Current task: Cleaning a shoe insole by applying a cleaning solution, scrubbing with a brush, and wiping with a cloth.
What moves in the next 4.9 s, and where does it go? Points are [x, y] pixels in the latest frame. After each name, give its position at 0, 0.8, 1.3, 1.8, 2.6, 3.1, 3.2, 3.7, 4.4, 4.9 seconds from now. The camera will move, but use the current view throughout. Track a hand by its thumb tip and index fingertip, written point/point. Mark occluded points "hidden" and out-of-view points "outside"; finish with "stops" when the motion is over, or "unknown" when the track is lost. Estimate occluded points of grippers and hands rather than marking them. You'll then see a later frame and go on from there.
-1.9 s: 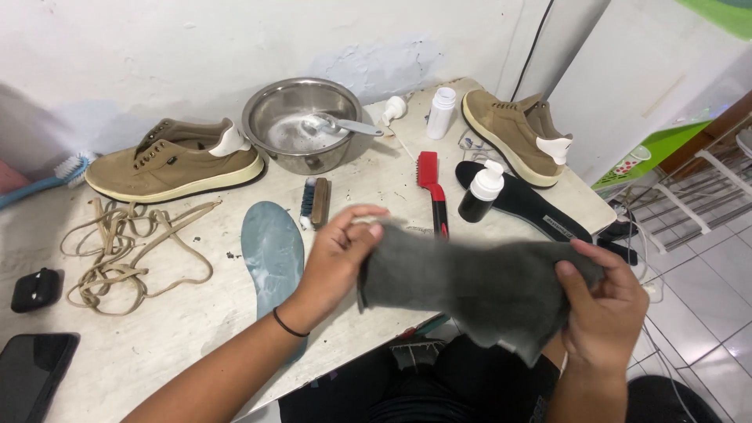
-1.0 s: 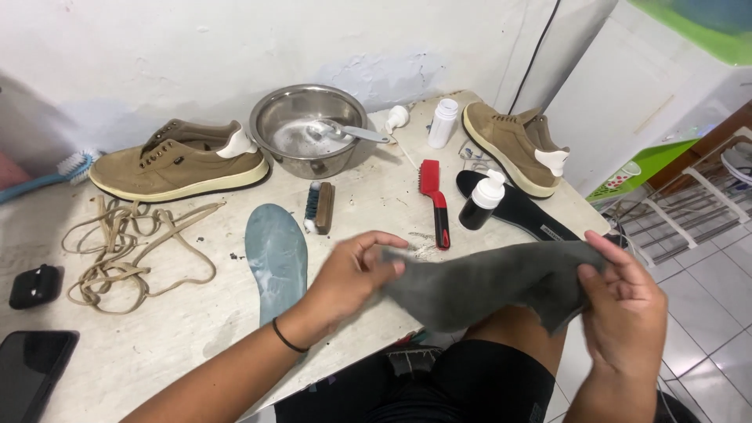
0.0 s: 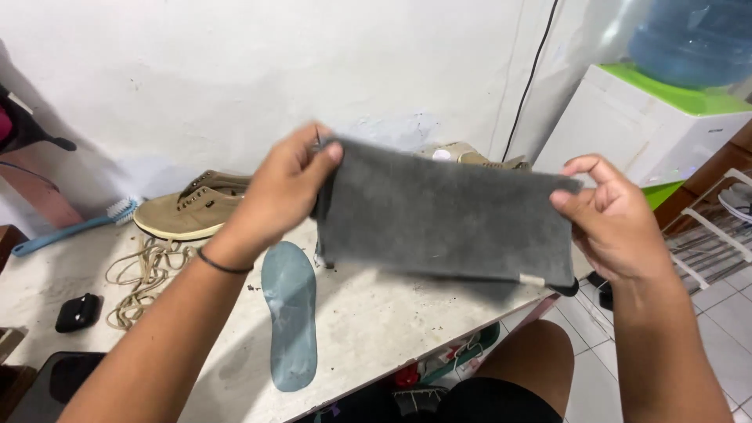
dark grey microfiber cloth: [447, 217] [426, 262] [440, 214] [405, 248] [364, 326] [331, 331] [328, 327] [380, 341] [388, 323] [343, 338]
left hand: [339, 148]/[343, 161] [346, 222]/[348, 219] [351, 158]/[351, 168] [301, 198]/[323, 188] [312, 347]/[340, 298] [292, 354]/[324, 320] [289, 356]/[322, 324] [328, 359]/[357, 331] [278, 363]/[299, 331] [237, 332]/[272, 340]
right hand: [552, 196]/[557, 185] [496, 253]/[496, 253] [533, 196]/[544, 206] [506, 177]/[514, 178] [407, 331]/[419, 305] [463, 263]/[464, 268] [467, 264]/[474, 270] [461, 338]/[405, 300] [520, 315]/[469, 252] [458, 285]/[439, 276]

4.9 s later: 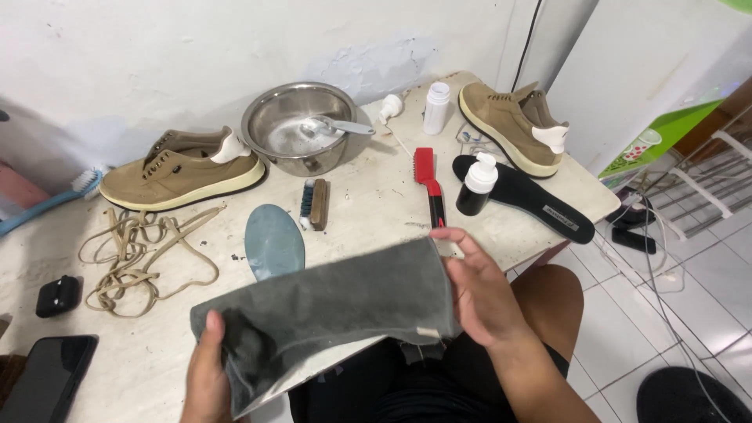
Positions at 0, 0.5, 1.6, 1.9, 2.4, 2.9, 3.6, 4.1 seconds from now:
dark grey microfiber cloth: [329, 311] [320, 296] [368, 217] [357, 157] [418, 202] [413, 211] [398, 114] [383, 126]
left hand: [217, 312]/[258, 315] [203, 293]/[217, 284] [191, 191]/[172, 192] [201, 147]/[180, 125] [277, 189]/[276, 154] [334, 225]/[337, 193] [225, 107]/[205, 110] [206, 109]/[190, 97]
right hand: [453, 249]/[432, 238] [434, 262]/[450, 248] [546, 155]/[563, 158] [506, 100]/[516, 98] [420, 119]/[438, 116] [472, 54]/[496, 41] outside outside

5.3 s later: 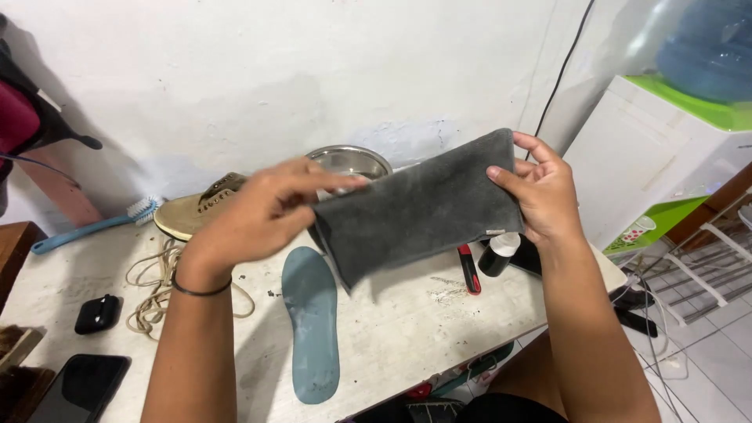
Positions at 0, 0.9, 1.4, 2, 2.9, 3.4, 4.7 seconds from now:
dark grey microfiber cloth: [417, 211] [425, 234] [409, 262] [454, 357] [463, 372] [459, 377] [439, 324]
left hand: [326, 208]/[361, 186] [404, 269]/[399, 216] [428, 259]/[407, 221] [476, 311]/[490, 297] [490, 354]/[506, 341] [485, 339]/[501, 311] [415, 282]/[390, 269]
right hand: [490, 170]/[506, 136] [453, 226]/[439, 207] [408, 272]/[409, 251] [474, 332]/[465, 317] [488, 367]/[472, 361] [491, 326]/[479, 356] [512, 303]/[498, 315]

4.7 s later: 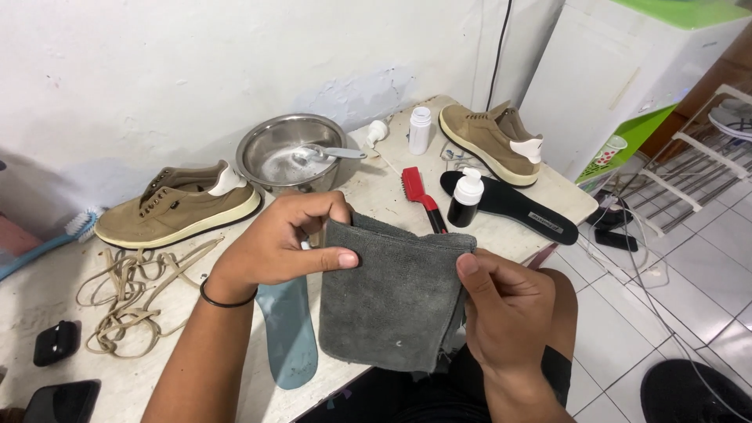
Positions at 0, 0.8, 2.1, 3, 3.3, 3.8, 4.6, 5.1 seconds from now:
dark grey microfiber cloth: [391, 294] [389, 290] [295, 308] [346, 402] [414, 358] [343, 300] [492, 246] [450, 256]
left hand: [358, 255]/[329, 246] [370, 233]/[329, 244] [258, 280]/[266, 271] [259, 296]/[264, 301] [248, 291]/[264, 280] [350, 380]/[323, 304] outside outside/[356, 393]
right hand: [466, 257]/[454, 272] [453, 259]/[462, 252] [303, 357]/[257, 336] outside [424, 315]/[418, 350] [399, 264]/[341, 261] [543, 253]/[505, 214] [504, 257]/[465, 224]

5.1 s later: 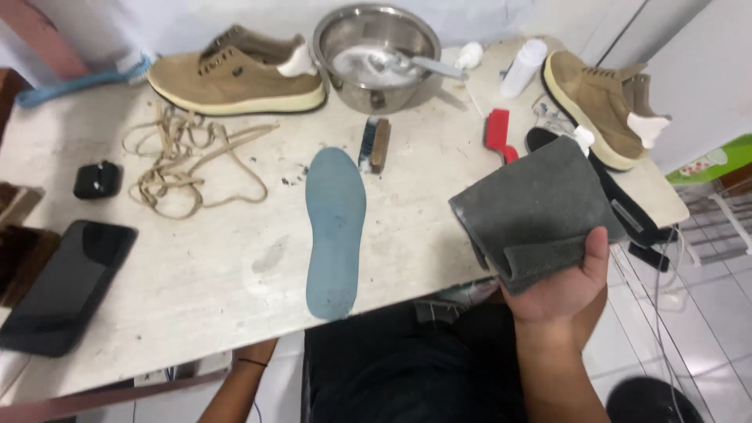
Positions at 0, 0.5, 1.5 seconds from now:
dark grey microfiber cloth: [535, 214] [350, 281] [414, 261]
left hand: [367, 349]/[377, 314] [344, 366]/[336, 346] [338, 333]/[338, 320]
right hand: [605, 233]/[565, 185] [374, 337]/[328, 274] [403, 304]/[395, 238]

